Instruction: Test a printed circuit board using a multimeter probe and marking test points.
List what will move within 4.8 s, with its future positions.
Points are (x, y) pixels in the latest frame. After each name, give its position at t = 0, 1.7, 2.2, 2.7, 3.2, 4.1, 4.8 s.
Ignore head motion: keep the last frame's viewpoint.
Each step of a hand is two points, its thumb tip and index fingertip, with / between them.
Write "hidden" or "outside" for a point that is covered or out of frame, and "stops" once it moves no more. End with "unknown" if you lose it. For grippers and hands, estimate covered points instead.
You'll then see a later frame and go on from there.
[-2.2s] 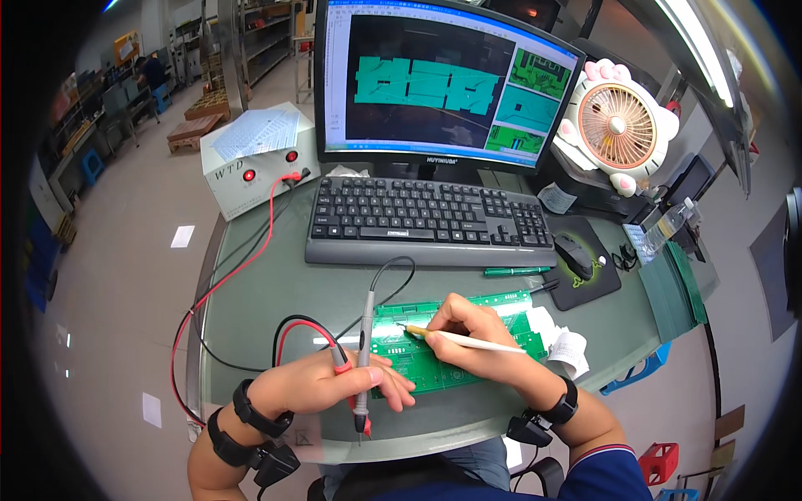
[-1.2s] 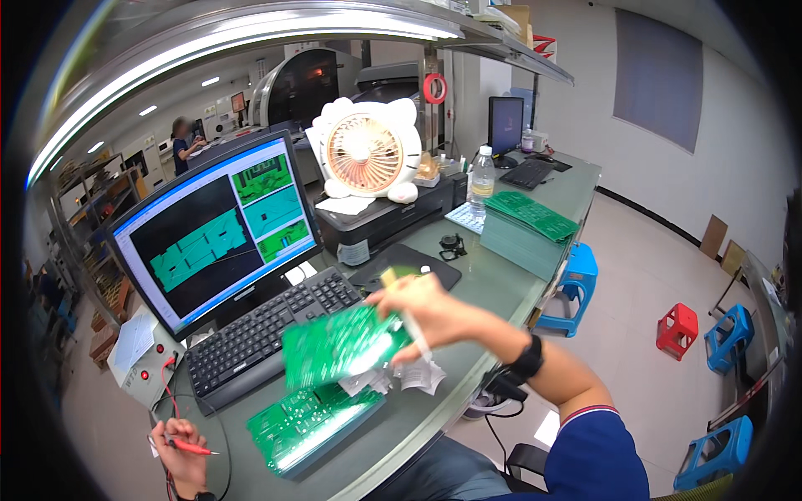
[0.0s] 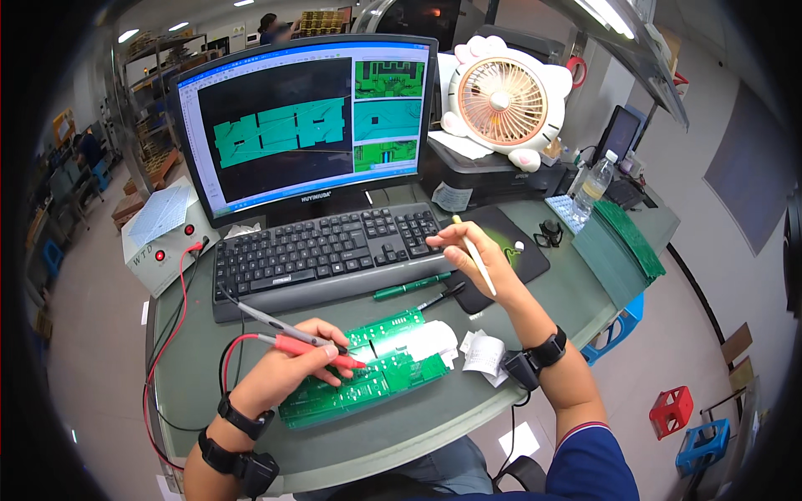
red test probe: (313, 352) (285, 325) (318, 353) (318, 351) (310, 342) (272, 316) (274, 315)
gray test probe with black tip: (286, 328) (256, 302) (294, 325) (293, 321) (284, 321) (255, 290) (256, 293)
white pen-shaped scraper knife: (476, 258) (462, 217) (446, 241) (429, 237) (461, 242) (473, 244) (472, 239)
left hand: (337, 349)/(343, 345) (311, 321)/(318, 320) (340, 350)/(343, 350) (341, 347)/(344, 348) (337, 333)/(349, 337) (285, 296)/(306, 310) (272, 291)/(295, 301)
right hand: (454, 238)/(446, 239) (449, 212)/(450, 198) (427, 231)/(426, 233) (415, 228)/(417, 227) (450, 231)/(452, 231) (457, 234)/(457, 232) (457, 231)/(458, 220)

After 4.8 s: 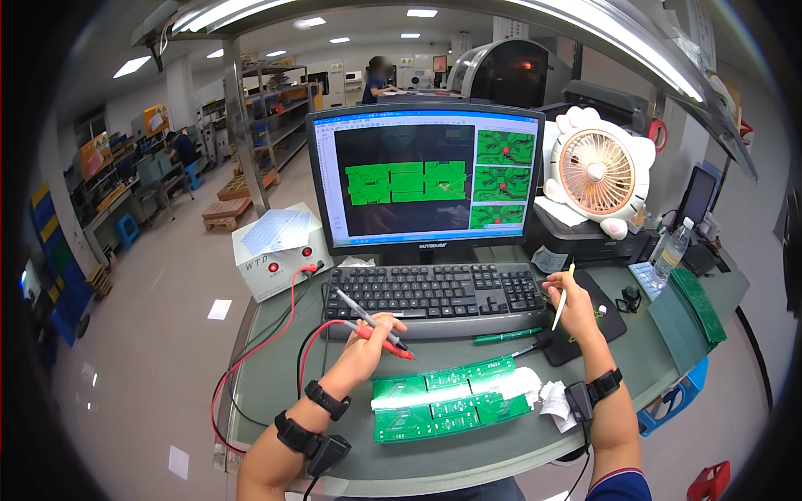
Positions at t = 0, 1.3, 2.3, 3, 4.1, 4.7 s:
green circuit board: (451, 400) (457, 343) (440, 402) stops
red test probe: (381, 341) (311, 303) (404, 367) (419, 377) stops
gray test probe with black tip: (368, 318) hidden (406, 325) (412, 349) stops
white pen-shaped scraper knife: (563, 298) (547, 356) (580, 312) stops
left hand: (386, 319)/(401, 331) (296, 280)/(327, 290) (428, 351)/(435, 375) (444, 382)/(441, 379) (441, 391)/(441, 384) (441, 392)/(443, 385)
right hand: (551, 290)/(553, 280) (537, 365)/(527, 349) (563, 314)/(571, 293) (563, 322)/(571, 296) stops

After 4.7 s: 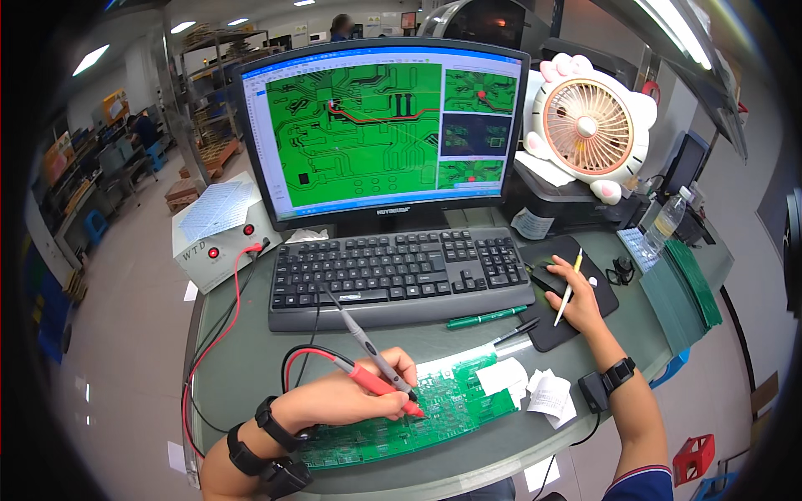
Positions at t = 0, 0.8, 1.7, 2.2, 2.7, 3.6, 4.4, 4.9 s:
white pen-shaped scraper knife: (568, 289) (562, 382) (507, 450) (506, 450) (506, 450) (514, 431) stops
right hand: (550, 298)/(552, 271) (550, 370)/(517, 348) (460, 444)/(472, 436) (459, 440)/(476, 435) (459, 440)/(475, 435) (458, 431)/(466, 419) stops

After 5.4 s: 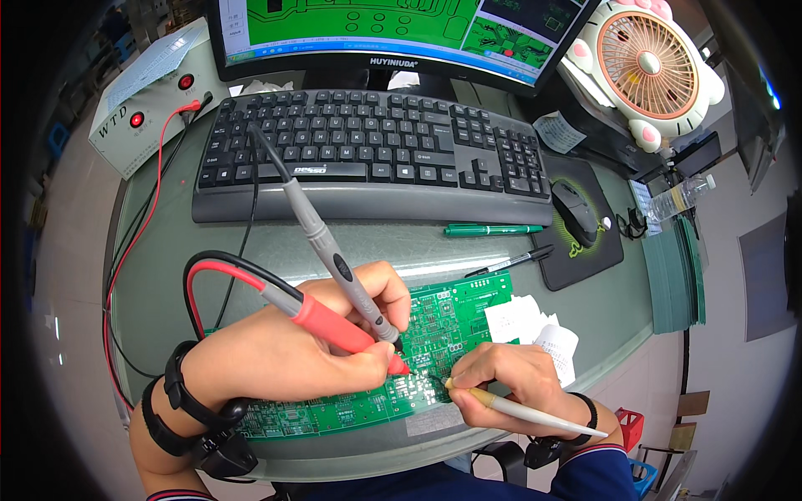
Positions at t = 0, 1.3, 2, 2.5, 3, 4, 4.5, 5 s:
green circuit board: (388, 358) (388, 358) (388, 358) (388, 358) (388, 358) (376, 345) (419, 303) (390, 370)
red test probe: (347, 334) (345, 345) (348, 343) (349, 345) (348, 347) (63, 312) (274, 304) (316, 371)
gray test probe with black tip: (341, 263) (542, 316) (531, 342) (529, 344) (527, 345) (58, 291) (249, 216) (347, 326)
white pen-shaped scraper knife: (526, 410) (566, 337) (540, 359) (539, 362) (536, 362) (501, 378) (605, 414) (518, 344)
left hand: (388, 364)/(394, 332) (393, 366)/(390, 328) (395, 362)/(391, 325) (399, 361)/(390, 327) (395, 366)/(389, 330) (48, 246)/(64, 303) (303, 266)/(348, 303) (364, 370)/(389, 398)
right hand: (452, 393)/(465, 385) (501, 336)/(518, 325) (471, 367)/(503, 346) (469, 370)/(501, 349) (467, 371)/(500, 347) (479, 355)/(470, 331) (593, 366)/(554, 342) (490, 368)/(474, 309)

